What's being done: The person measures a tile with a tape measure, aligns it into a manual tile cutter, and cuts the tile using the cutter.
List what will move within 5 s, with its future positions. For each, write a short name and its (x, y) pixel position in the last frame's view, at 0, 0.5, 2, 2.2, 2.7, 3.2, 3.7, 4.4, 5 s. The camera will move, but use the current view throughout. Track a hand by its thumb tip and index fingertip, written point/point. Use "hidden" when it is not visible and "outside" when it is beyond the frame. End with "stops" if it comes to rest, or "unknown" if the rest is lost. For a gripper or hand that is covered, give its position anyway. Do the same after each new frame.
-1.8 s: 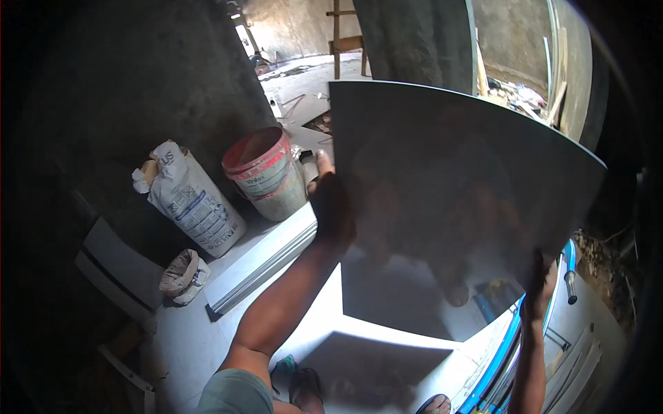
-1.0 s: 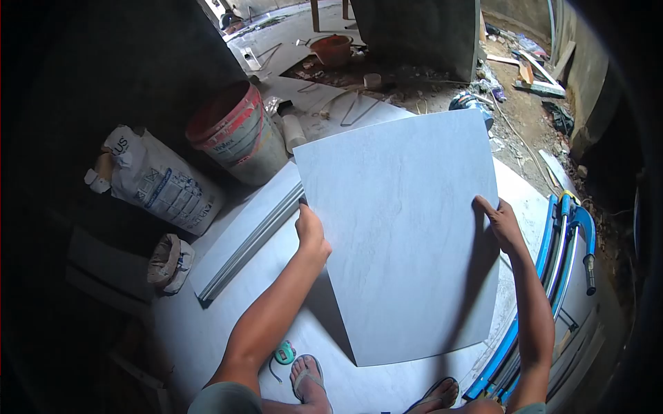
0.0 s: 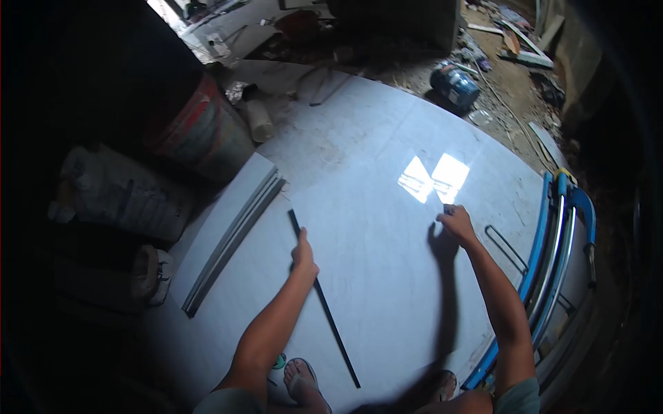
large grey marble-look tile: (383, 269) (387, 267) (394, 267) (393, 267) (395, 264) (399, 267) stops
green tape measure: (280, 361) hidden hidden hidden hidden hidden (274, 363) (274, 357) (304, 348)
left hand: (304, 227)/(313, 237) (302, 230)/(308, 244) (319, 238)/(313, 247) (320, 238)/(312, 248) (318, 233)/(313, 248) (288, 358)/(279, 337) (285, 363)/(268, 344) (284, 361)/(270, 350) (314, 349)/(309, 342)
right hand: (441, 218)/(444, 218) (439, 219)/(445, 219) (438, 366)/(430, 346) (439, 366)/(431, 347) (439, 364)/(433, 348) (450, 361)/(447, 343) (368, 338)/(351, 318) (332, 365)/(324, 335) (318, 348)/(316, 333)

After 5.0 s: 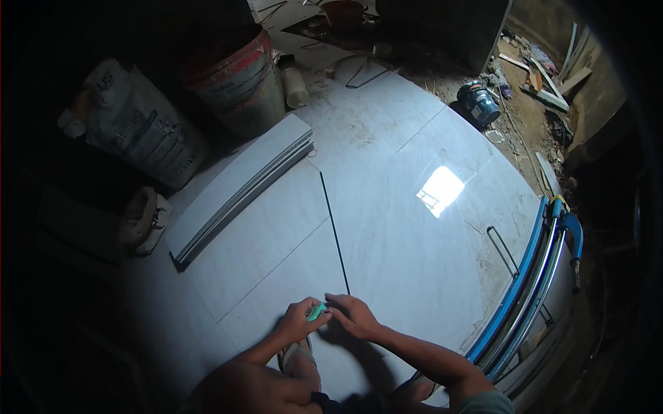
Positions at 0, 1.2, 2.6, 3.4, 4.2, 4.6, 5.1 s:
green tape measure: (315, 312) (266, 211) (270, 193) stops
left hand: (325, 313)/(319, 306) (298, 208)/(294, 189) (317, 172)/(316, 173) stops
right hand: (331, 313)/(328, 298) (352, 174)/(363, 174) (351, 166)/(352, 163) stops

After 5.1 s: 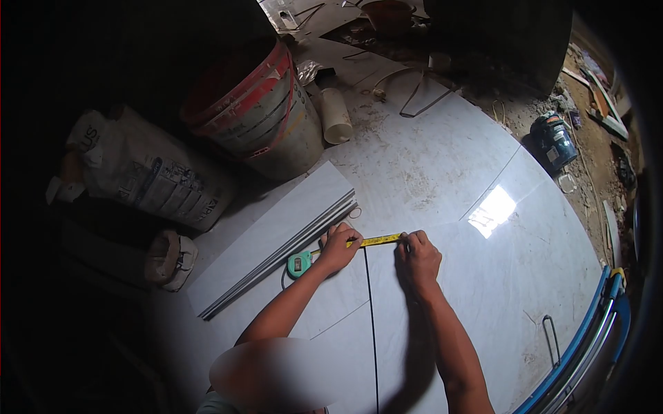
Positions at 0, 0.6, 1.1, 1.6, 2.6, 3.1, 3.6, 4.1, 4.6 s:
green tape measure: (299, 264) (299, 264) (301, 263) (301, 263) (306, 330) (325, 406) outside outside outside
left hand: (361, 243)/(360, 243) (360, 242)/(357, 242) (360, 242)/(359, 241) (361, 241)/(358, 240) (367, 318)/(365, 317) (380, 390)/(381, 390) outside stops
right hand: (403, 243)/(405, 239) (403, 242)/(406, 240) (405, 243)/(405, 239) (404, 242)/(406, 240) (404, 319)/(404, 307) (432, 393)/(424, 365) outside outside outside

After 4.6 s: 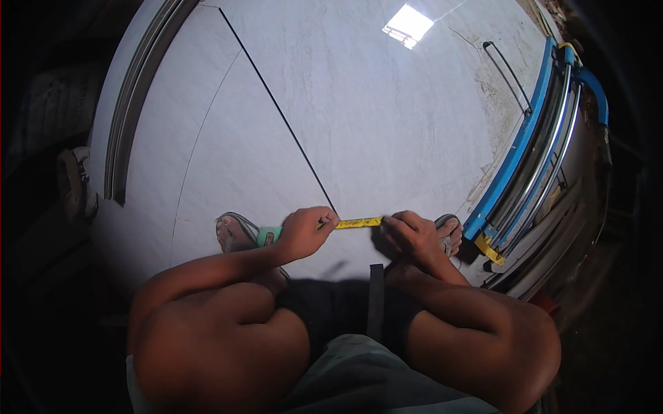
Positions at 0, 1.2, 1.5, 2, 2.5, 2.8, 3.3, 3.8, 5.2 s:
green tape measure: (269, 237) (296, 259) (302, 261) stops

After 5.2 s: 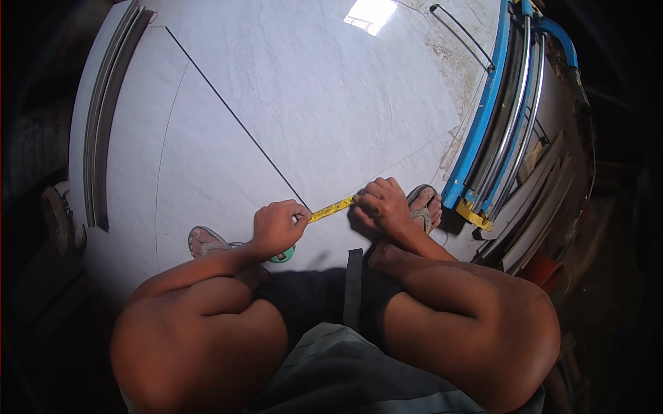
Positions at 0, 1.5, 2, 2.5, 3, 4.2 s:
large grey marble-look tile: (314, 88) (314, 88) (309, 48) (303, 47) (302, 43) (331, 51)
green tape measure: (281, 253) (149, 175) stops
left hand: (306, 217)/(304, 217) (218, 184)/(207, 172) (288, 169)/(242, 151) (299, 162)/(287, 179) (294, 166)/(287, 179) (247, 125)/(270, 129)
right hand: (361, 209)/(357, 199) (465, 108)/(462, 95) (436, 110)/(453, 75) (425, 110)/(448, 76) (441, 72)/(450, 85) (460, 59)/(463, 87)

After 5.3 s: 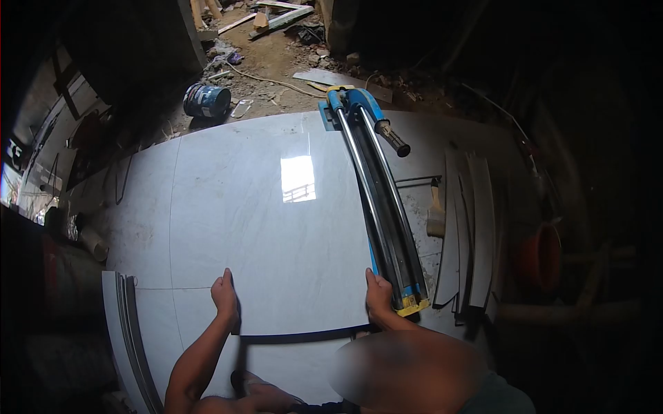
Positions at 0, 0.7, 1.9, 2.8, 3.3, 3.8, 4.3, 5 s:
large grey marble-look tile: (295, 223) (307, 214) (337, 215) (355, 209) (356, 207) (364, 205) (355, 202) (352, 207)
blue tile cutter sliding handle: (374, 110) (374, 110) (371, 96) (389, 128) (402, 168) stops
left hand: (227, 270)/(228, 288) (232, 238)/(234, 259) (263, 240)/(270, 256) (284, 244)/(283, 269) (283, 244)/(280, 269) (286, 244)/(283, 268) (288, 243)/(285, 267) (292, 242)/(288, 267)
right hand: (369, 270)/(367, 288) (365, 290)/(376, 272) (391, 115)/(403, 108) (411, 167)/(419, 157) (463, 199)/(449, 197) (409, 228)/(410, 226) (408, 238)/(411, 240) (414, 247)/(411, 233)

